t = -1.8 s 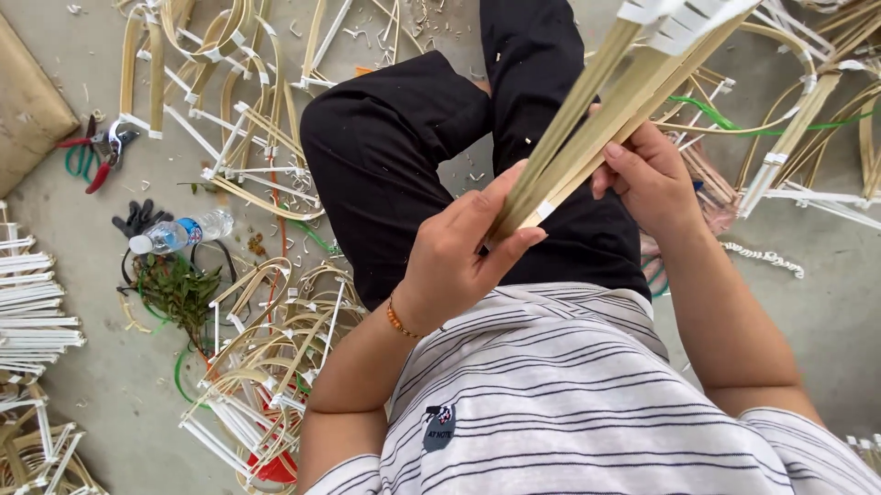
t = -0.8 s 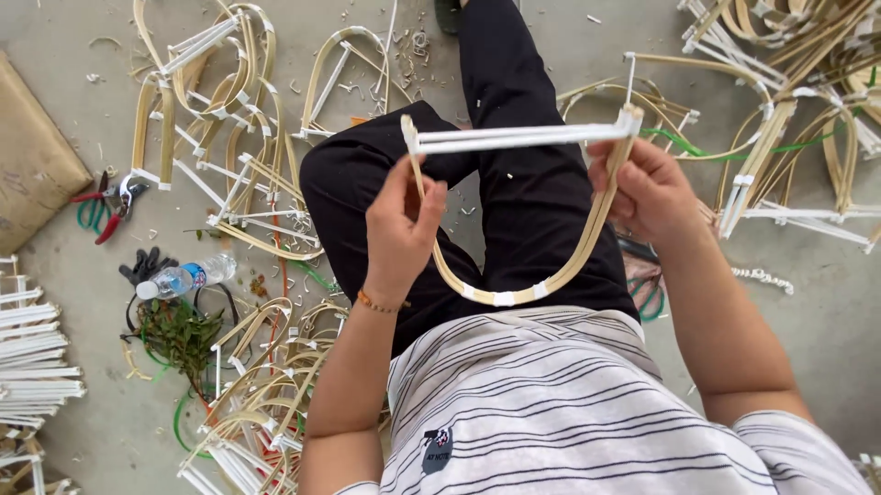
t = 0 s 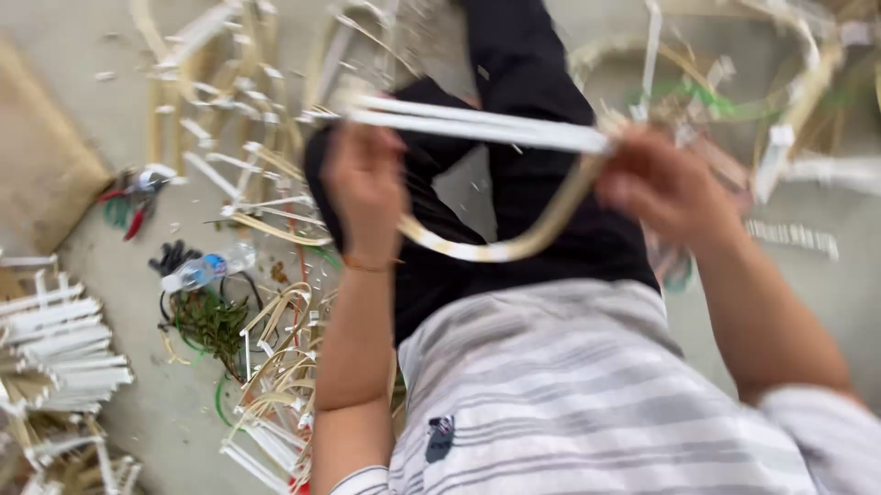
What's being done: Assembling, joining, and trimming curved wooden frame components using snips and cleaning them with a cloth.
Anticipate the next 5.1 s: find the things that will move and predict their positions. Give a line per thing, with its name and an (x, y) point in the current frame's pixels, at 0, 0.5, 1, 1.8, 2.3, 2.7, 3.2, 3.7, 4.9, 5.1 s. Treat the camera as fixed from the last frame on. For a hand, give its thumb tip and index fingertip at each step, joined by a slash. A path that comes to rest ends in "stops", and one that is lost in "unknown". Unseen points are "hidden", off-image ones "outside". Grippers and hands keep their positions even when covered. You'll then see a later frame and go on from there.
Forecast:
curved wooden frame with white crossbars: (482, 179) (404, 205) (469, 256) (467, 253) (456, 183) (379, 228) (371, 235) (353, 218) (478, 290) (481, 291)
red-handled snips: hidden (628, 186) (628, 186) (628, 186) (628, 186) (628, 186) (650, 164) (710, 187) (570, 206) (561, 196)
left hand: (383, 126)/(384, 104) (328, 128)/(340, 110) (545, 261)/(543, 256) (552, 275)/(542, 262) (357, 110)/(363, 90) (327, 129)/(346, 120) (371, 168)/(380, 152) (350, 168)/(374, 151) (515, 185)/(536, 181) (508, 183)/(528, 180)
right hand: (625, 180)/(616, 145) (629, 208)/(635, 206) (579, 257)/(576, 274) (563, 272)/(557, 285) (605, 214)/(651, 198) (610, 213)/(677, 177) (640, 190)/(667, 167) (705, 209)/(691, 216) (584, 257)/(572, 205) (580, 237)/(575, 202)

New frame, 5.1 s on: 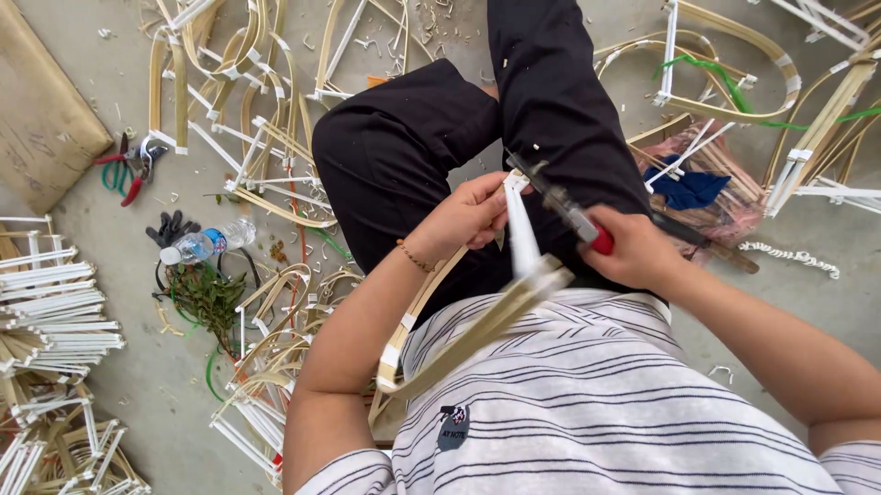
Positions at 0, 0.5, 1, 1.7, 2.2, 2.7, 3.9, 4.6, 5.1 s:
curved wooden frame with white crossbars: (475, 302) (463, 208) (429, 255) (236, 119) (236, 119) (236, 119) hidden hidden hidden
curved wooden frame with white crossbars: hidden hidden hidden hidden hidden (823, 13) (345, 52) (351, 55) (421, 71)
curved wooden frame with white crossbars: (725, 62) (725, 62) (725, 62) (725, 62) (721, 55) (689, 111) stops
red-handled snips: (564, 209) (602, 127) (585, 135) (644, 170) stops
green plastic strap: (750, 113) (750, 113) (750, 113) (750, 113) (750, 113) (790, 59) (814, 84) (873, 95) hidden
left hand: (511, 192)/(532, 190) (405, 172)/(398, 122) (456, 174)/(477, 180) (329, 150)/(288, 131) (353, 149)/(313, 127) (355, 148)/(314, 126) (368, 140)/(389, 130) (371, 141)/(391, 135) (422, 149)/(440, 145)
right hand: (581, 252)/(578, 216) (557, 194)/(557, 148) (570, 206)/(565, 149) (646, 189)/(683, 159) (711, 107)/(742, 61) outside/(876, 47) (842, 97)/(838, 97) outside unknown

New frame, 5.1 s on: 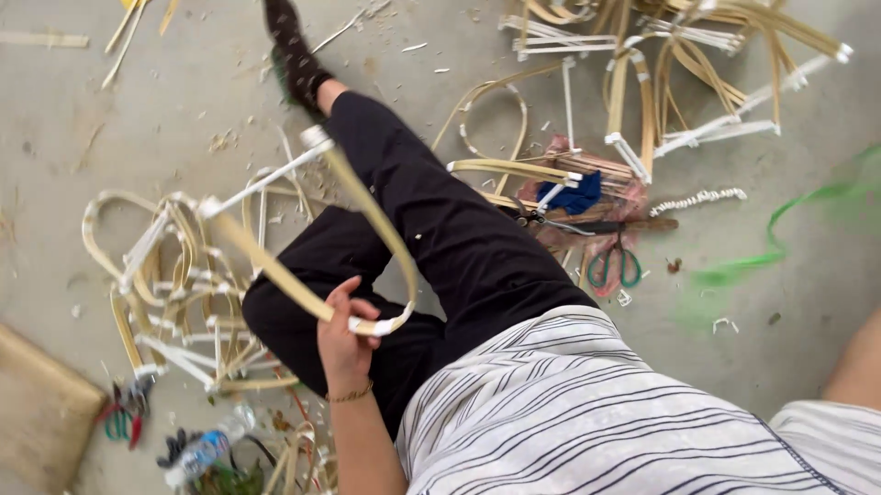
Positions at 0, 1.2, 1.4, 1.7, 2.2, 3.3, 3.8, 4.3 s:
curved wooden frame with white crossbars: (310, 234) (369, 277) (376, 278) (381, 261) (404, 253) (283, 338) (290, 346) (386, 400)
red-handled snips: (527, 220) (527, 220) (527, 220) (527, 220) (527, 220) (527, 220) (544, 215) (521, 270)
left hand: (335, 294)/(352, 281) (350, 291)/(367, 269) (354, 292)/(370, 270) (342, 290)/(354, 265) (324, 299)/(315, 268) (238, 272)/(254, 266) (302, 274)/(319, 262) (376, 276)/(395, 260)

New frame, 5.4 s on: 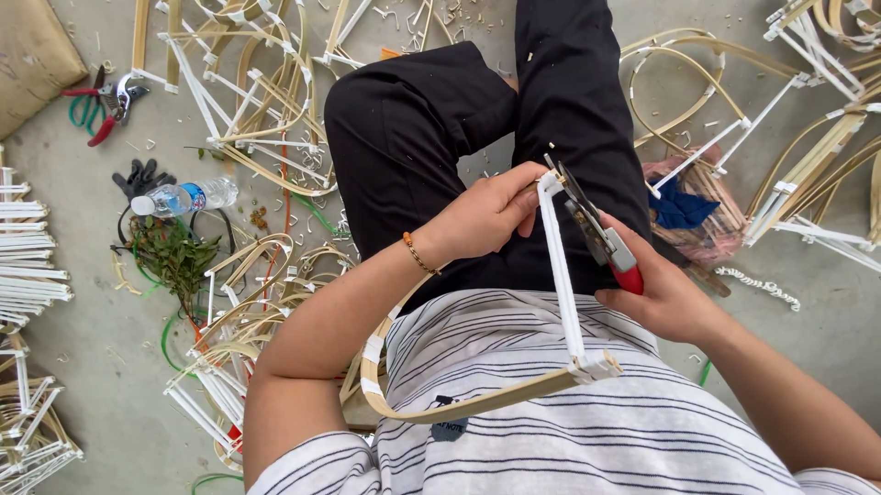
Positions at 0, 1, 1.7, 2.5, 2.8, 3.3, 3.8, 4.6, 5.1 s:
curved wooden frame with white crossbars: (489, 323) (213, 65) (307, 13) hidden hidden hidden hidden hidden hidden
curved wooden frame with white crossbars: (681, 131) (681, 131) (681, 131) (500, 148) (588, 129) (613, 134) (594, 134) (539, 92) (473, 56)
red-handled snips: (596, 230) (743, 140) (662, 173) (746, 232) (681, 195) (721, 165) (669, 203) (690, 154) (624, 208)
left hand: (539, 193)/(558, 187) (190, 71)/(201, 68) (357, 110)/(340, 94) (422, 91)/(433, 76) (433, 114)/(442, 98) (459, 135)/(446, 104) (463, 130)/(480, 114) (493, 159)/(486, 130) (481, 160)/(479, 142)
right hand: (596, 298)/(599, 214) (694, 186)/(700, 154) (642, 194)/(663, 184) (672, 250)/(692, 209) (589, 251)/(600, 194) (631, 238)/(647, 205) (596, 275)/(592, 245) (633, 184)/(646, 149) (616, 228)/(647, 211)

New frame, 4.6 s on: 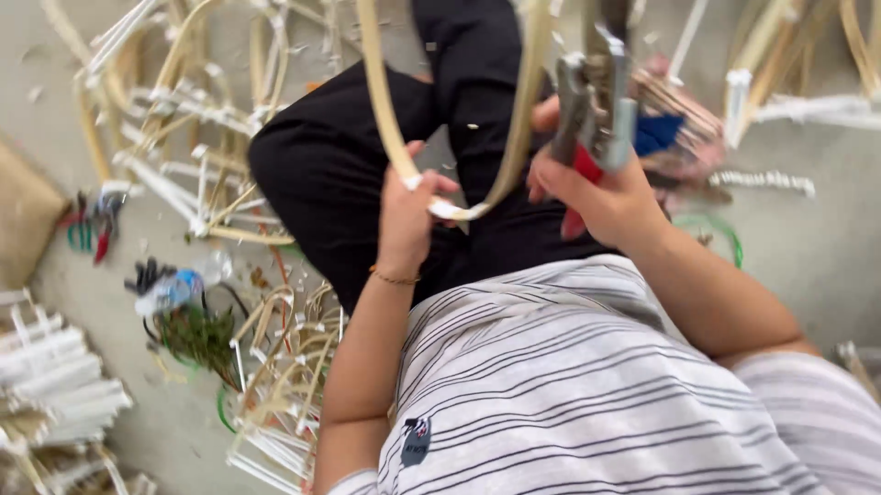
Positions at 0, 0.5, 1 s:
curved wooden frame with white crossbars: (454, 89) (365, 90) (393, 119)
red-handled snips: (595, 117) (599, 153) (592, 156)
blue cloth: (658, 132) (658, 132) (617, 117)
left hand: (430, 174)/(417, 146) (420, 178)/(416, 159) (444, 190)/(445, 152)
right hand: (550, 166)/(553, 125) (599, 176)/(625, 148) (617, 135)/(624, 124)

